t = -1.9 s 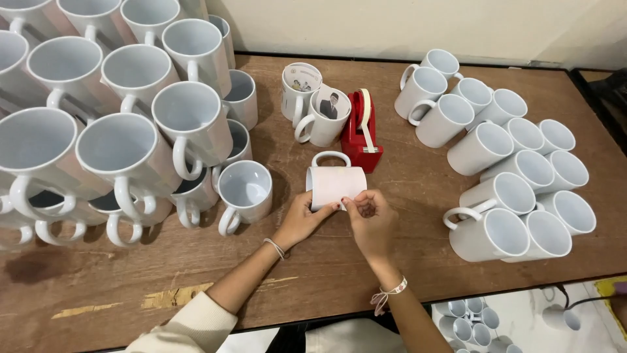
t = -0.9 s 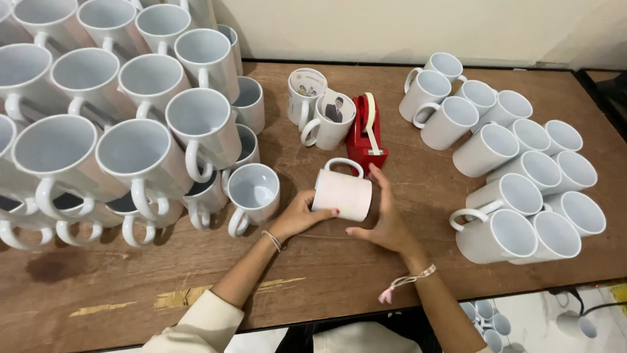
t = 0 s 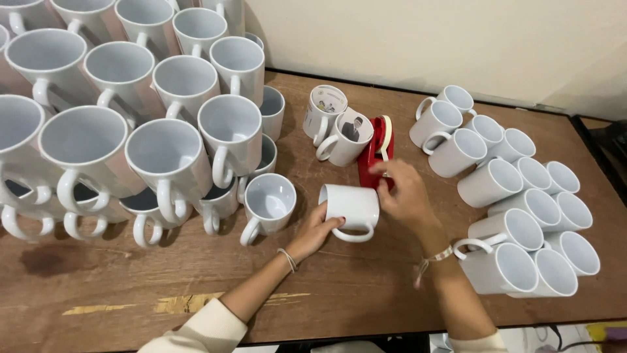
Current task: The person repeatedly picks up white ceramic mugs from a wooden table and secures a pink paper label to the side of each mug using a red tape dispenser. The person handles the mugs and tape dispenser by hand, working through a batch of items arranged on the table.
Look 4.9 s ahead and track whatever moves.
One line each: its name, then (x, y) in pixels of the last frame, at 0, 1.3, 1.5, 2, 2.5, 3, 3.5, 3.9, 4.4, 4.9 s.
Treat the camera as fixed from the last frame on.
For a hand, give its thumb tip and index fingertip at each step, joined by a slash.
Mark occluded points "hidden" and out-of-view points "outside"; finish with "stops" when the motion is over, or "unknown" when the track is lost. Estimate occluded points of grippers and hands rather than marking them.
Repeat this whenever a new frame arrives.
white ceramic mug: (349, 208) (347, 211) (351, 211) (357, 212) (358, 215) (356, 213) (356, 214) (356, 215) (356, 221) (355, 220)
pink paper label: hidden (355, 204) (358, 203) (360, 205) (360, 210) (357, 208) (358, 209) (358, 210) (358, 220) (355, 220)
small piece of tape: hidden hidden hidden hidden hidden hidden hidden (388, 183) (361, 197) (356, 199)
left hand: (342, 220)/(345, 210) (333, 207)/(340, 215) (346, 208)/(345, 225) (350, 211)/(336, 183) (363, 219)/(355, 193) (360, 218)/(351, 192) (359, 220)/(348, 194) (358, 220)/(349, 193) (358, 235)/(350, 204) (358, 234)/(352, 203)
right hand: (382, 183)/(371, 173) (350, 215)/(350, 206) (346, 228)/(343, 204) (366, 216)/(367, 190) (367, 219)/(369, 193) (371, 236)/(374, 190) (391, 170)/(390, 165) (388, 184)/(388, 185) (364, 197)/(362, 196) (355, 199)/(360, 189)

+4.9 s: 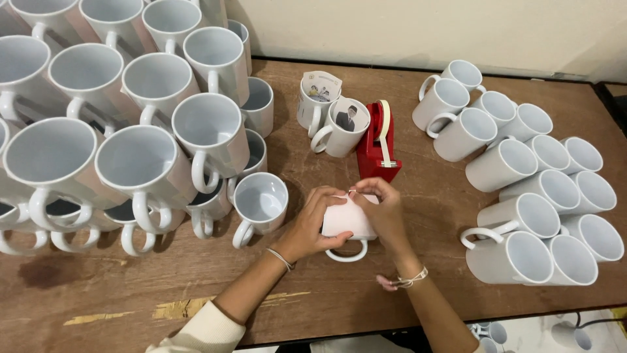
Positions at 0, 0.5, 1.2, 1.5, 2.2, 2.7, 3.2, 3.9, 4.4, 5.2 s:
white ceramic mug: (349, 219) (349, 221) (348, 202) (349, 200) (348, 200) (348, 200) (349, 200) (349, 201) (351, 206) (306, 156)
pink paper label: (350, 218) (351, 221) (350, 192) (349, 190) (349, 190) (349, 191) (349, 190) (349, 193) (350, 200) hidden
small piece of tape: hidden hidden hidden (387, 164) (388, 173) (370, 202) (359, 203) hidden hidden hidden
left hand: (353, 234)/(345, 201) (352, 239)/(346, 205) (349, 200)/(336, 177) (349, 197)/(336, 175) (349, 199)/(337, 177) (348, 199)/(336, 176) (350, 199)/(338, 176) (350, 200)/(337, 177) (352, 205)/(332, 179) (339, 161)/(317, 155)
right hand: (350, 195)/(355, 184) (351, 197)/(359, 173) (385, 160)/(385, 157) (387, 172)/(389, 169) (386, 171)/(385, 175) (366, 201)/(369, 200) (357, 206)/(362, 201) (354, 196)/(390, 185) (356, 218)/(372, 191) (326, 162)/(328, 151)

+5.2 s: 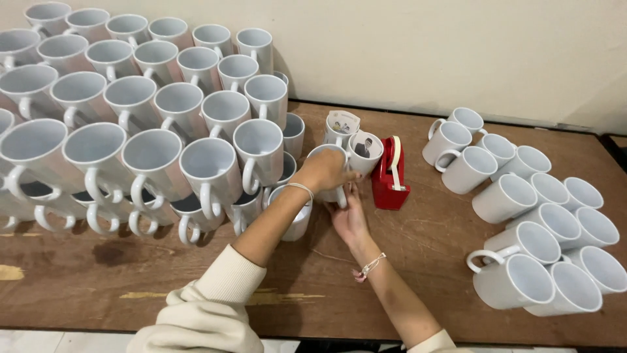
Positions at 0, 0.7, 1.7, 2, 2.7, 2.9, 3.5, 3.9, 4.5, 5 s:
white ceramic mug: (328, 175) (311, 175) stops
white ceramic mug: (468, 170) (468, 170) (476, 183) (398, 222) (360, 222) (359, 221) (367, 214) stops
pink paper label: hidden hidden hidden hidden (362, 144) (363, 141) (376, 224) (369, 223) (372, 218) (373, 218)
left hand: (356, 175)/(337, 172) (340, 179)/(340, 181) (483, 175)/(471, 173) (405, 222)/(399, 224) (360, 210)/(359, 216) (362, 212)/(361, 216) (354, 186)/(365, 197) (358, 210)/(356, 207) (372, 227)/(365, 188) (368, 237)/(369, 204)
right hand: (345, 180)/(346, 173) (349, 218)/(355, 188) (448, 201)/(483, 197) (390, 232)/(412, 204) (362, 147)/(379, 138) (371, 140)/(373, 139) (362, 228)/(360, 219) (383, 218)/(385, 204) (375, 224)/(379, 205) (403, 217)/(407, 207)

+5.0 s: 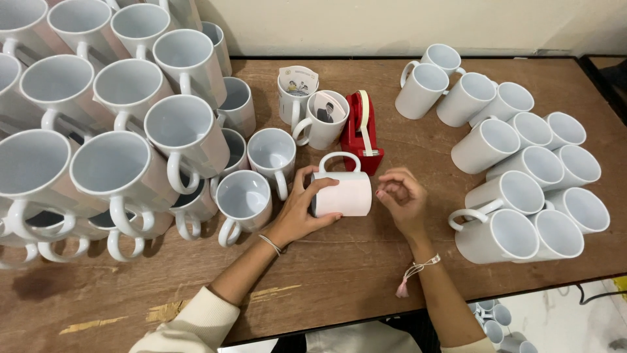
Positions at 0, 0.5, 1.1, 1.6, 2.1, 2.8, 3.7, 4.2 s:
red tape dispenser: (362, 133) (362, 133) (362, 133) (359, 134) (359, 135) (384, 131) stops
right hand: (377, 189)/(380, 177) (382, 198)/(384, 187) (384, 199)/(378, 192) (359, 152)/(373, 131) (359, 165)/(358, 139) (385, 163)/(381, 143) (382, 209)/(373, 184) (389, 209)/(385, 194)

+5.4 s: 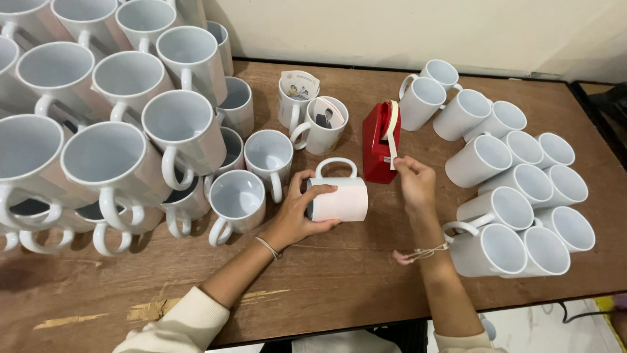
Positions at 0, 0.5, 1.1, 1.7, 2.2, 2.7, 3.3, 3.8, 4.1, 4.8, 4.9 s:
pink paper label: (339, 203) (340, 203) (338, 203) (337, 203) (335, 199) (337, 186) stops
small piece of tape: (394, 162) (393, 173) (344, 190) hidden hidden hidden hidden hidden hidden hidden hidden
small piece of tape: hidden hidden hidden hidden hidden hidden hidden hidden (392, 157) (390, 190) (367, 206)
left hand: (337, 224)/(334, 187) (337, 224)/(334, 187) (336, 225)/(332, 188) (335, 226)/(332, 191) (333, 222)/(329, 180) (332, 202)/(314, 183) (331, 197)/(331, 199) stops
right hand: (394, 160)/(394, 160) (394, 173)/(394, 175) (344, 195)/(349, 193) (342, 178)/(367, 162) (330, 213)/(352, 182) (335, 197)/(353, 167) (328, 225)/(364, 170) (395, 157)/(397, 152) (394, 154)/(392, 155) (393, 193)/(390, 194) (369, 207)/(368, 206)

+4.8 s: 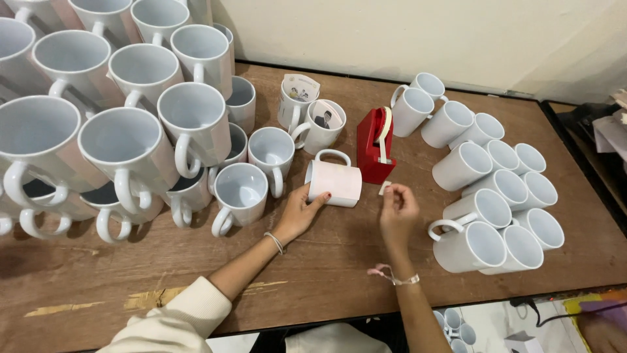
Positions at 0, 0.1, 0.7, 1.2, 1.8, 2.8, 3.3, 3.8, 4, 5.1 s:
white ceramic mug: (333, 183) (334, 185) (333, 181) (331, 182) (339, 196) (325, 195) (324, 193) (324, 191) (324, 195) (334, 199)
pink paper label: (335, 181) (336, 182) (335, 179) (333, 180) (339, 196) hidden hidden hidden hidden hidden
pink paper label: hidden hidden hidden hidden hidden hidden (302, 85) (333, 67) (344, 164) (335, 193)
small piece of tape: (385, 187) (364, 201) (338, 194) hidden hidden hidden hidden hidden hidden hidden
left hand: (328, 193)/(328, 192) (329, 192)/(329, 193) (328, 193)/(328, 194) (327, 190)/(327, 190) (326, 204)/(328, 201) (323, 212)/(313, 218) (318, 211)/(308, 216) (319, 207)/(306, 213) (318, 184)/(312, 211) (335, 204)/(317, 174)
right hand: (388, 190)/(385, 191) (366, 201)/(365, 201) (340, 196)/(343, 201) (334, 186)/(347, 164) (337, 230)/(373, 170) (353, 224)/(345, 190) (303, 94)/(315, 84) (350, 69)/(350, 69) (346, 171)/(345, 168) (339, 208)/(343, 181)

